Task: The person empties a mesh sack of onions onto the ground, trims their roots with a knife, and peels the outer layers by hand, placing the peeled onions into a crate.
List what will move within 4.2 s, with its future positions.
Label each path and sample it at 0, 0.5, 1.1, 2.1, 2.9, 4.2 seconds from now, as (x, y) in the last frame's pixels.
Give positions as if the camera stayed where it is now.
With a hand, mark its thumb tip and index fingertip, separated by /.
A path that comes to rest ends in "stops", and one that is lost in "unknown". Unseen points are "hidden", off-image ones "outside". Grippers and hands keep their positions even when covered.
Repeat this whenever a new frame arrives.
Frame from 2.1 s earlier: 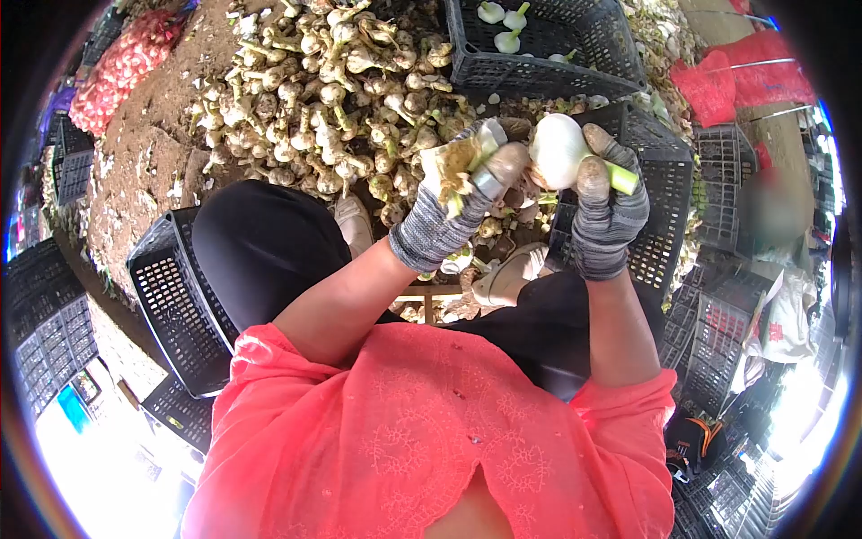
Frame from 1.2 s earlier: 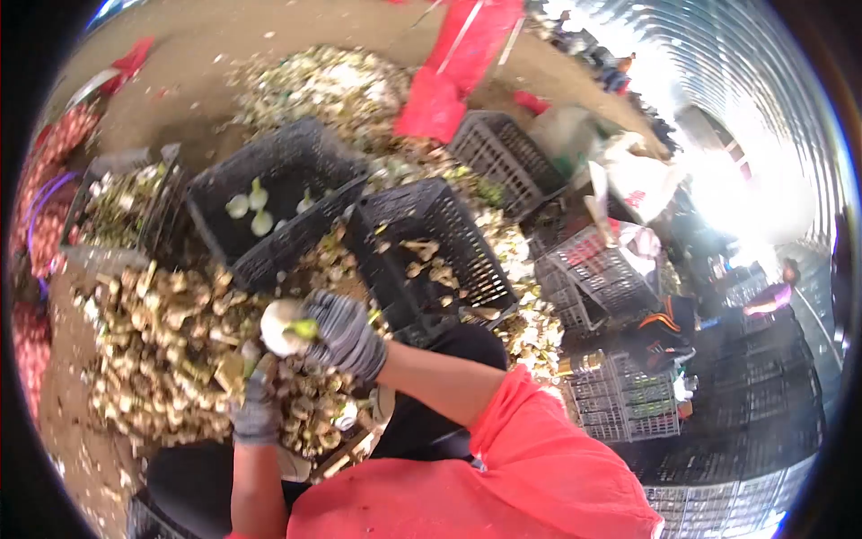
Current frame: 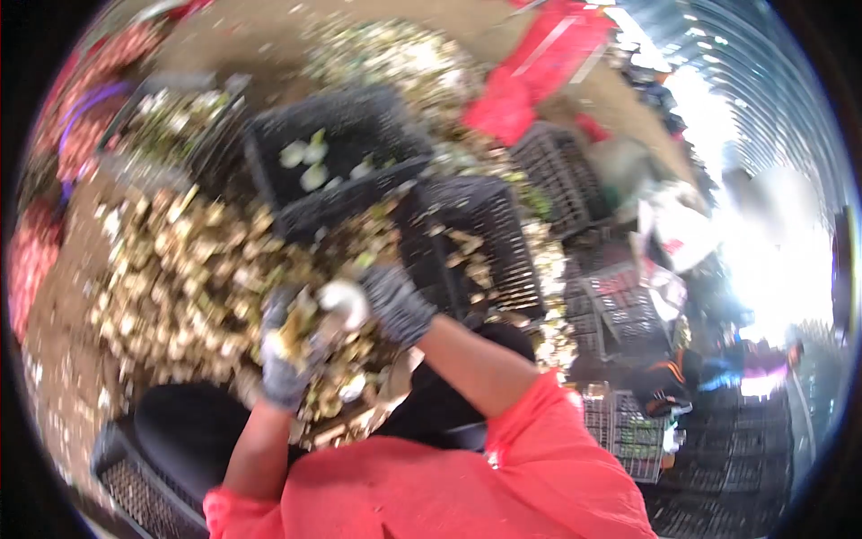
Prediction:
large white onion with green stem: (343, 305) (370, 305) (373, 303) (370, 292) (376, 292) (326, 172)
yellowish onion peel: (291, 331) (288, 323) (286, 324) (290, 326) (327, 341) hidden
left hand: (329, 324)/(313, 296) (317, 323)/(316, 306) (319, 310)/(323, 317) (318, 309)/(323, 310) (318, 319)/(312, 304) (356, 371)/(353, 365)
right hand: (342, 299)/(343, 282) (349, 302)/(334, 292) (348, 284)/(333, 292) (360, 267)/(348, 278) (362, 267)/(349, 279) (351, 248)/(347, 240)

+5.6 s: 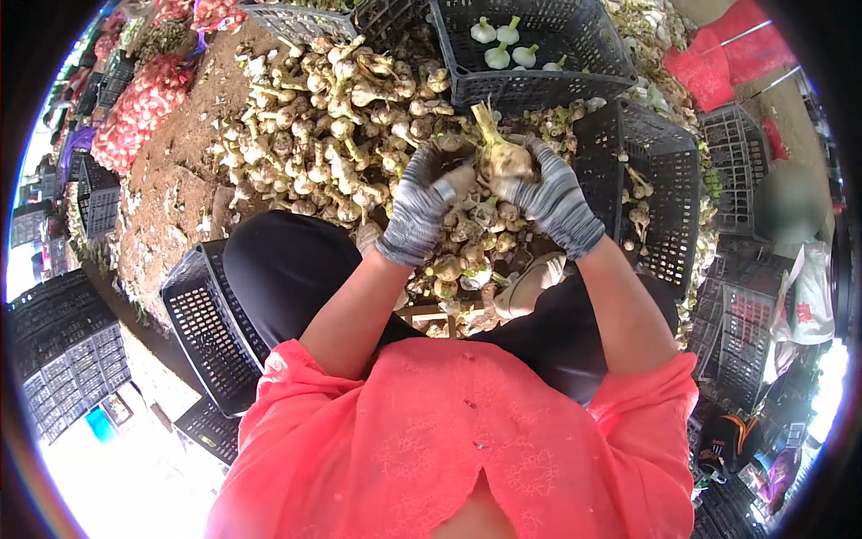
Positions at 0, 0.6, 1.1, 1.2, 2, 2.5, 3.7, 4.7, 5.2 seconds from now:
onion with long pale stem: (508, 160) (502, 198) (514, 186) (520, 180) (490, 180) (523, 173) (561, 192) (561, 160) (553, 153)
pale strip of onion peel: hidden hidden hidden hidden hidden hidden (434, 155) (491, 179) (447, 156)
left hand: (475, 174)/(466, 140) (471, 172)/(471, 155) (474, 169)/(478, 149) (474, 172)/(477, 152) (473, 173)/(474, 158) (477, 173)/(481, 155) (412, 160)/(445, 139) (504, 207)/(505, 192) (463, 165)/(464, 165)
right hand: (496, 184)/(509, 147) (484, 223)/(497, 161) (496, 213)/(505, 151) (500, 215)/(508, 149) (509, 207)/(506, 150) (533, 153)/(507, 161) (571, 201)/(499, 171) (563, 140)/(539, 135) (571, 126)/(553, 127)

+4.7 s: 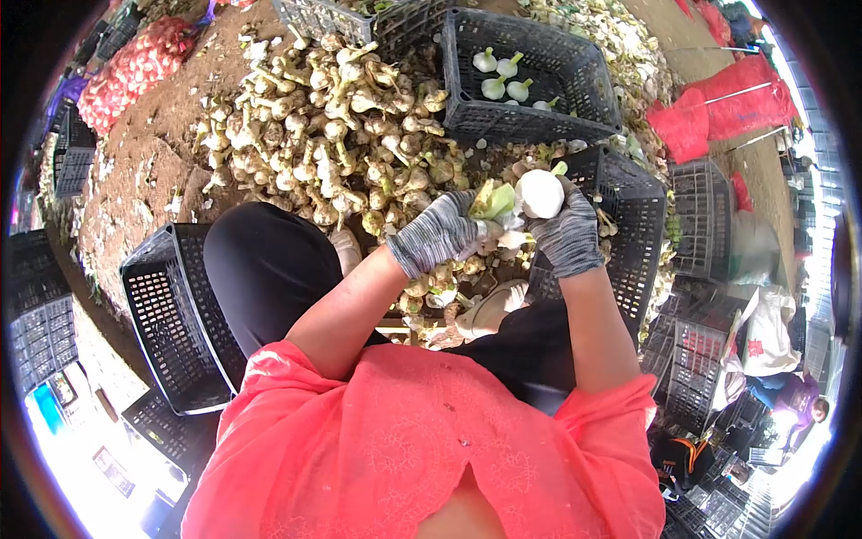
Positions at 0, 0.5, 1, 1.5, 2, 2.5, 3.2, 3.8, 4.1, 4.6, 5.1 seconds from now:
onion with long pale stem: (539, 194) (532, 187) (477, 81) stops
onion with bright green stem: hidden hidden hidden hidden hidden hidden hidden hidden (508, 276) (530, 288) (524, 262)
pale strip of onion peel: (494, 205) (446, 176) hidden hidden hidden hidden hidden hidden hidden hidden hidden
left hand: (504, 232)/(503, 218) (461, 187)/(460, 187) (491, 215)/(504, 211) (393, 177)/(389, 177) (414, 150)/(420, 158) (446, 224)/(446, 218) (414, 314)/(400, 313) (425, 306)/(413, 308) (497, 265)/(496, 262) (526, 277)/(524, 264) (511, 256)/(513, 244)
right hand: (558, 179)/(537, 171) (565, 166)/(547, 165) (543, 209)/(543, 198) (632, 397)/(648, 387) (615, 251)/(632, 220) (634, 242)/(635, 222) (479, 309)/(483, 305) (500, 323)/(504, 315) (619, 308)/(635, 271) (509, 302)/(547, 265) (504, 276)/(536, 241)

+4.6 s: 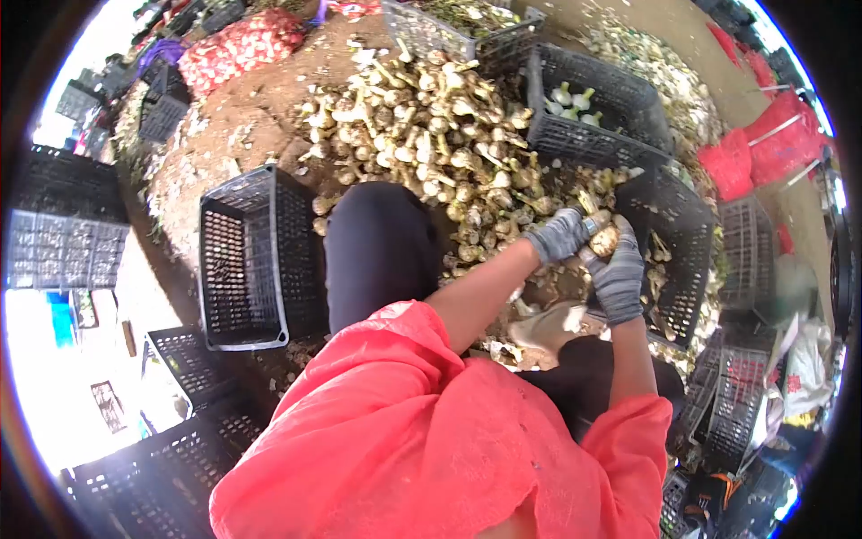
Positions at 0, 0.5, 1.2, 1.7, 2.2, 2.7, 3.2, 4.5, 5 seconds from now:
onion with bright green stem: (602, 239) (595, 224) (597, 233) (608, 231) (613, 233) (602, 231) (637, 232) (615, 232) (616, 232)
left hand: (600, 224)/(597, 223) (586, 215)/(586, 213) (580, 219)/(584, 212) (577, 207)/(583, 205) (579, 198)/(585, 198) (588, 226)/(579, 204) (523, 283)/(522, 274) (614, 243)/(613, 217) (621, 247)/(608, 218)
right hand: (584, 250)/(615, 217) (580, 232)/(605, 206) (591, 233)/(604, 217) (623, 231)/(603, 222) (621, 229)/(612, 217) (603, 229)/(610, 216) (653, 228)/(636, 217) (630, 225)/(623, 219) (629, 227)/(625, 221)

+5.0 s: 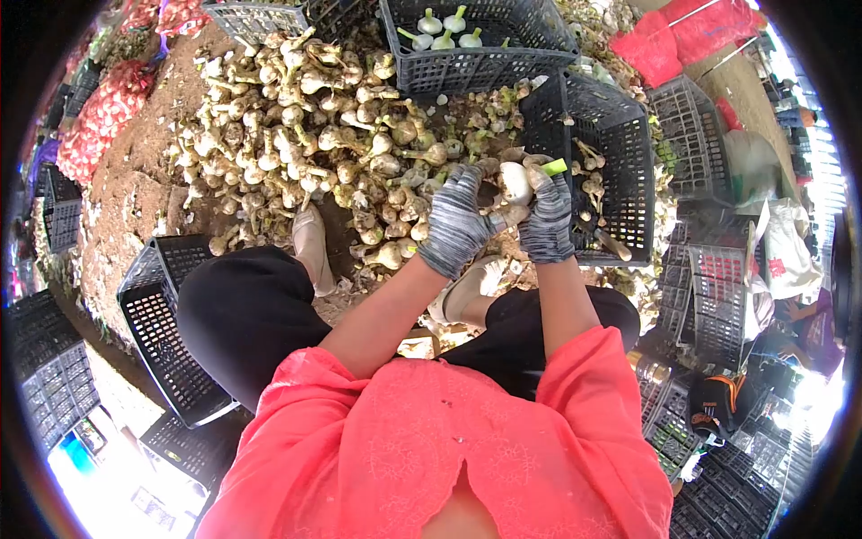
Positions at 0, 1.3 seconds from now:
left hand: (522, 206)/(498, 170) (413, 260)/(410, 256)
right hand: (532, 171)/(526, 162) (428, 189)/(431, 184)

